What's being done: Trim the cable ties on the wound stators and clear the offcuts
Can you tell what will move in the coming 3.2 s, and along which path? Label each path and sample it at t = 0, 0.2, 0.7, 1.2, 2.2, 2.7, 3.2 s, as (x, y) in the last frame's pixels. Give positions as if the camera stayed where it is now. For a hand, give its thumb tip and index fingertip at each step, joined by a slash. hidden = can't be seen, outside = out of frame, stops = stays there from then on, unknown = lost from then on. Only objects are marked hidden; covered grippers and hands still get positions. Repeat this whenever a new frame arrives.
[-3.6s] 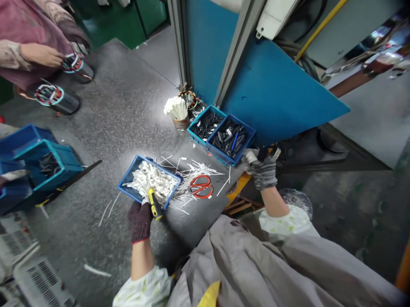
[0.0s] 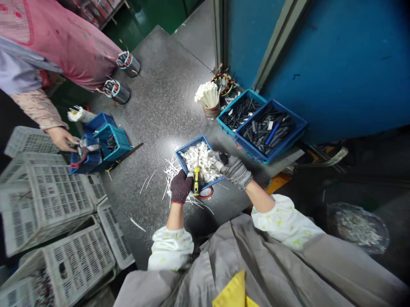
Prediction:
small blue tray of white parts with a yellow knife: (201, 163) (199, 165) (215, 141) stops
pile of white cable tie offcuts: (174, 177) (174, 177) (174, 177) (174, 177) (182, 180) (184, 181) (186, 173)
left hand: (190, 172)/(190, 171) (188, 176)/(188, 173) (209, 150)/(208, 152) (173, 189)/(174, 186) (166, 200)/(165, 196) (160, 183)/(158, 178) (168, 189)/(163, 183)
right hand: (210, 162)/(207, 156) (210, 161)/(209, 160) (234, 159)/(235, 159) (233, 154)/(232, 150) unknown

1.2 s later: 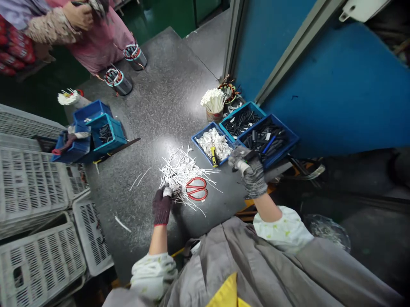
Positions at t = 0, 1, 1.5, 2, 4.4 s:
pile of white cable tie offcuts: (181, 173) (179, 180) (178, 181) (181, 174) (182, 178)
left hand: (167, 188)/(168, 185) (157, 200)/(156, 196) (153, 181)/(150, 176) (161, 189)/(156, 182) (176, 176)/(177, 163)

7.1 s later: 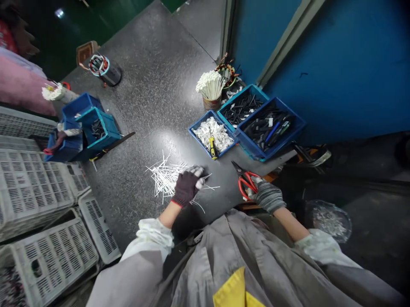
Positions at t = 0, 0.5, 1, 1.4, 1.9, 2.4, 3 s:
small blue tray of white parts with a yellow knife: (213, 136) (202, 134) (218, 139) stops
red-handled scissors: (245, 180) (232, 161) (233, 157) stops
pile of white cable tie offcuts: (169, 177) (177, 177) (182, 179) (185, 181) (187, 184) (188, 182) (191, 180)
left hand: (202, 178)/(202, 169) (192, 143)/(193, 148) unknown
right hand: (250, 188)/(251, 179) (237, 171)/(238, 164) (223, 186)/(217, 183) (196, 178)/(195, 167) (210, 207)/(211, 188) (208, 201)/(209, 183) (193, 186)/(193, 167)

